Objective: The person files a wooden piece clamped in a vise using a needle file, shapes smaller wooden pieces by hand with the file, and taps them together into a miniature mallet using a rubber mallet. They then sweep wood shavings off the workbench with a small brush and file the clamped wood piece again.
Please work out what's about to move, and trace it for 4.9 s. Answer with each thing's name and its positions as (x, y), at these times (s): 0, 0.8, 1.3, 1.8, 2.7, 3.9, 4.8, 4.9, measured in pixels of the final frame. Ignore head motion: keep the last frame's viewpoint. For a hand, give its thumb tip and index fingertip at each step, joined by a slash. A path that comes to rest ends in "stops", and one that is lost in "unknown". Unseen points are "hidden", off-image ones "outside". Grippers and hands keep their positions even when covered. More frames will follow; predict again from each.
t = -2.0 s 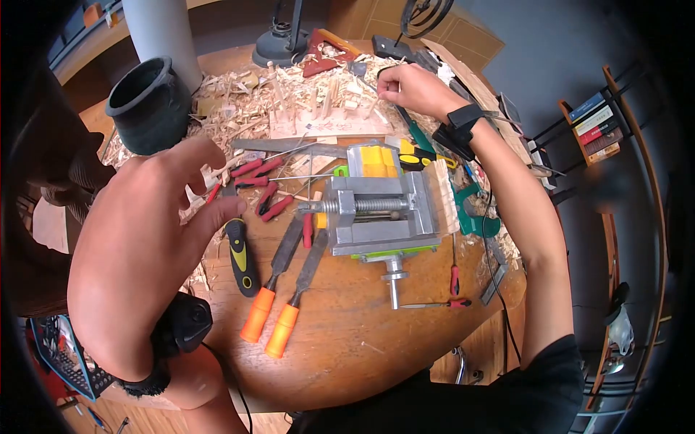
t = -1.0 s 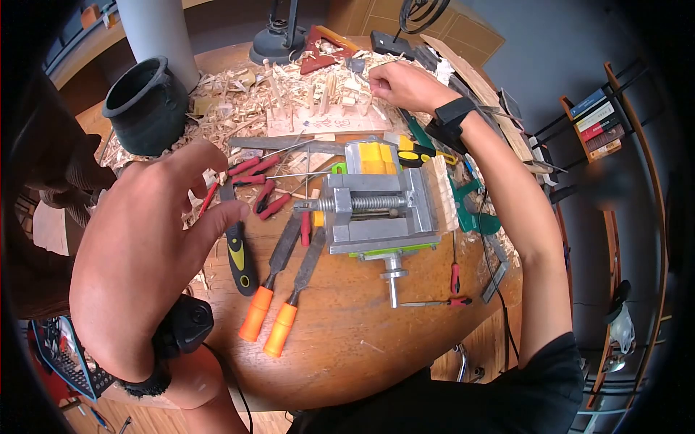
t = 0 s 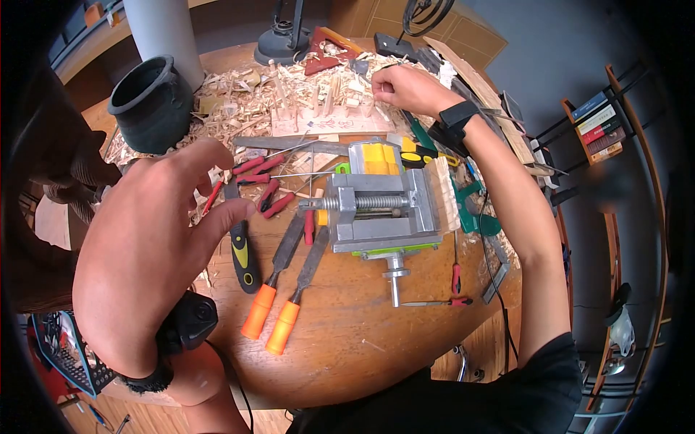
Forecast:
right hand: (381, 95)/(384, 93) (381, 95)/(385, 91) (381, 96)/(384, 92) (384, 94)/(384, 90) (387, 94)/(386, 89) (385, 94)/(386, 88) (256, 390)/(180, 322) (244, 368)/(180, 272)

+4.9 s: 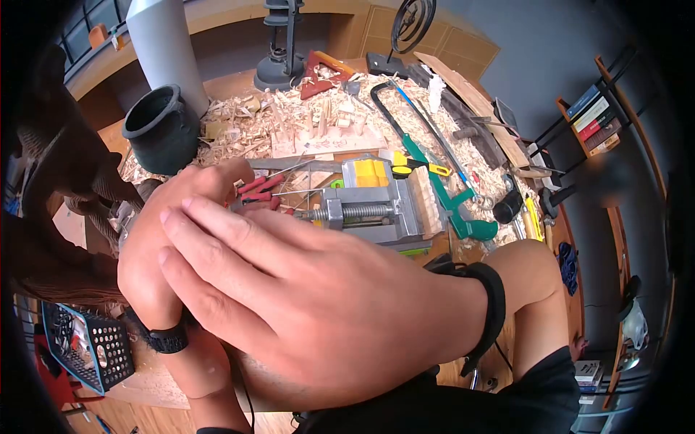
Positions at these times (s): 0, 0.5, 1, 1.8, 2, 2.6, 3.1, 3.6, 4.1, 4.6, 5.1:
small yellow and black brush: (417, 163) (417, 163) (417, 163) (417, 163) (417, 163) (417, 163) (417, 163) (413, 163) (489, 134) (397, 360) (372, 329)
left hand: (243, 214)/(235, 176) (245, 206)/(239, 192) (272, 210)/(263, 165) (268, 214)/(275, 187) (262, 217)/(266, 188) (230, 165)/(214, 159) (197, 182)/(184, 190) outside outside outside outside
right hand: (236, 339)/(190, 256) (218, 351)/(192, 290) (211, 345)/(190, 288) (231, 336)/(209, 285) (254, 350)/(233, 310) (545, 161)/(535, 178) (502, 259)/(499, 255) (436, 169)/(432, 158) (495, 140)/(493, 139) (405, 357)/(395, 356) (363, 340)/(353, 333)

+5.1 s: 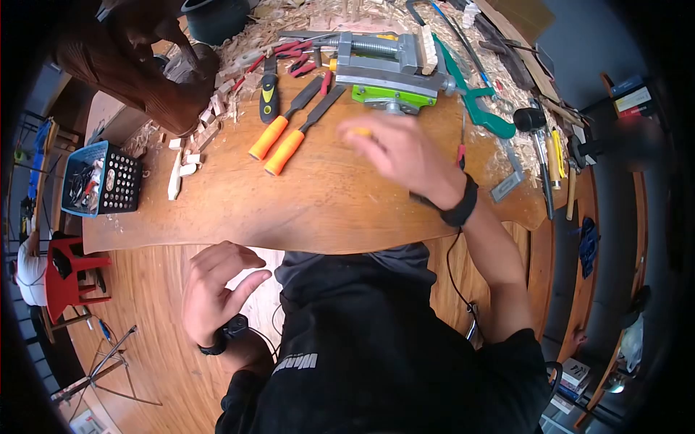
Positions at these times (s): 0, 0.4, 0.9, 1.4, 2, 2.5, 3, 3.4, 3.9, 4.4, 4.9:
small yellow and black brush: (362, 133) (341, 127) (389, 177) (387, 180) (341, 122) (366, 172) (373, 135) (378, 148) (503, 178) (545, 227) (540, 227)
red-handled needle file with dark blade: (462, 144) (462, 144) (462, 144) (462, 144) (462, 144) (462, 144) (462, 144) (462, 144) (462, 144) (462, 144) (452, 158)
red-handled needle file with silver blade: (444, 175) (444, 175) (444, 175) (444, 175) (444, 175) (444, 175) (444, 175) (444, 175) (444, 175) (419, 166) (458, 186)
left hand: (270, 277)/(255, 269) (259, 273)/(247, 266) (259, 266)/(248, 257) (262, 255)/(251, 246) (262, 248)/(252, 239) (250, 249)/(241, 241) (259, 247)/(250, 238) unknown
right hand: (349, 133)/(341, 128) (347, 122)/(339, 120) (390, 152)/(381, 159) (393, 175)/(383, 185) (342, 130)/(338, 118) (378, 165)/(368, 154) (378, 134)/(381, 128) (395, 150)/(388, 142) (529, 186)/(523, 179) (570, 235)/(563, 230) (566, 235)/(558, 229)

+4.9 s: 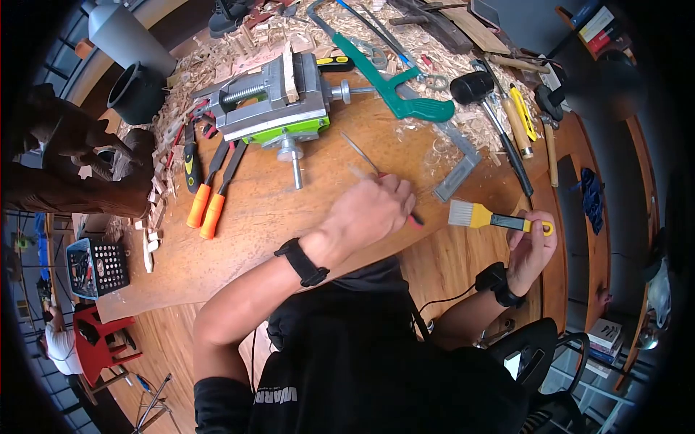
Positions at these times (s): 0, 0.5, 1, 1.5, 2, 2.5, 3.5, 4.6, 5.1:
small yellow and black brush: (501, 220) (504, 222) (380, 208) (344, 152) (400, 132) (371, 160) (391, 125) (415, 142) (431, 158)
red-handled needle file with dark blade: (375, 169) (387, 165) (321, 249) (282, 275) (271, 271) (267, 274) (270, 266) (252, 271) (254, 270)
red-handled needle file with silver blade: (391, 196) (402, 204) (356, 303) (305, 315) (287, 311) (286, 313) (299, 303) (314, 301) (317, 296)
left hand: (386, 207)/(390, 197) (390, 213)/(395, 202) (343, 317)/(362, 304) (301, 325)/(314, 316) (297, 321)/(299, 312) (289, 324)/(299, 313) (297, 314)/(305, 300) (297, 310)/(303, 298) (295, 305)/(304, 294)
right hand: (538, 221)/(527, 215) (542, 223)/(531, 217) (405, 195)/(393, 194) (364, 133)/(356, 138) (431, 124)/(419, 122) (396, 144)/(388, 150) (415, 124)/(405, 125) (445, 140)/(437, 150) (460, 150)/(452, 159)

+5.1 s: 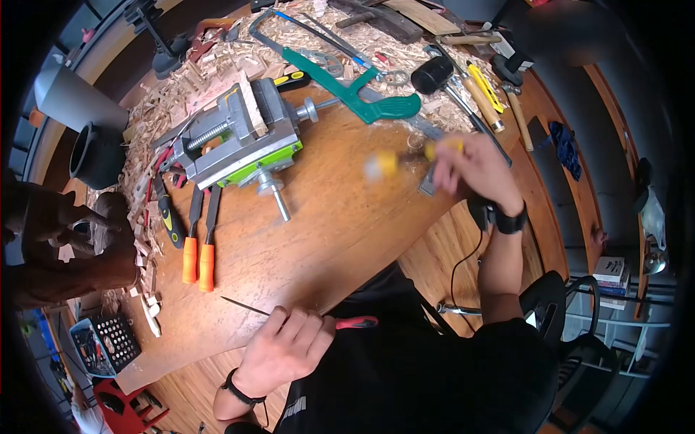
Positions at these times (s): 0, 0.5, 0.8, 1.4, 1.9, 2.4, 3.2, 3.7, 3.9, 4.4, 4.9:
small yellow and black brush: (412, 158) (432, 174) (449, 163) (442, 169) (417, 140) (368, 95) (331, 57) (324, 57) (352, 68) (360, 78) (346, 74)
red-handled needle file with dark blade: (267, 315) (269, 314) (274, 313) (274, 310) (275, 310) (274, 310) (279, 306) (279, 304) (276, 306) (283, 301) (280, 302)
red-handled needle file with silver blade: (338, 323) (339, 323) (344, 323) (343, 320) (344, 320) (341, 319) (346, 317) stops
left hand: (317, 337)/(323, 324) (318, 337)/(324, 322) (322, 336)/(329, 321) (322, 333)/(329, 318) (322, 330)/(329, 317) (318, 330)/(326, 316) (324, 326)/(331, 314) (324, 324)/(331, 314) (321, 327)/(329, 315) (328, 322)/(336, 310) (325, 324)/(333, 311)
right hand: (439, 145)/(432, 155) (463, 146)/(454, 156) (476, 148)/(472, 163) (465, 145)/(463, 157) (439, 133)/(439, 146) (384, 87)/(389, 98) (337, 44)/(351, 57) (332, 46)/(349, 54) (354, 48)/(364, 58) (362, 58)/(373, 68) (348, 62)/(362, 70)

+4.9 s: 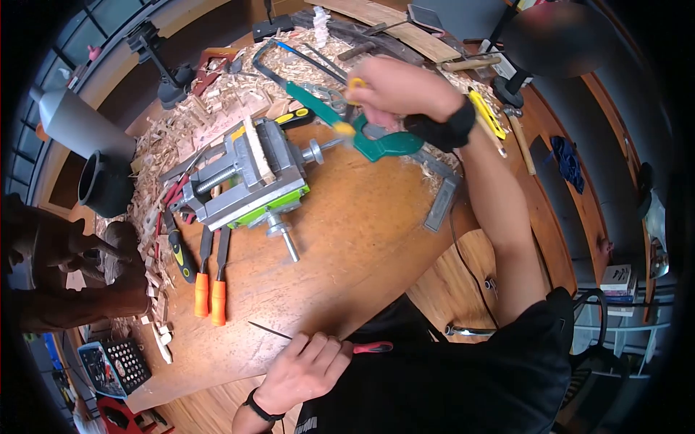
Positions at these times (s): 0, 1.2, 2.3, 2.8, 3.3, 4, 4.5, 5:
small yellow and black brush: (350, 114) (461, 167) (389, 137) (443, 185) (451, 174) (489, 176) (468, 194) (463, 193)
red-handled needle file with dark blade: (291, 339) (291, 340) (286, 341) (293, 342) (298, 341) hidden hidden (347, 161)
red-handled needle file with silver blade: (354, 348) (353, 351) (351, 351) (357, 352) (361, 351) (418, 301) (390, 191) (349, 173)
left hand: (335, 358)/(342, 346) (333, 363)/(343, 347) (331, 363)/(337, 348) (339, 362)/(345, 351) (344, 361)/(350, 349) (412, 314)/(421, 302) (392, 203)/(396, 195) (385, 197)/(392, 172)
right hand: (352, 102)/(365, 109) (473, 169)/(475, 177) (412, 129)/(411, 137) (465, 168)/(466, 181) (464, 163)/(468, 174) (520, 184)/(510, 179) (499, 201)/(487, 196) (491, 201)/(481, 194)

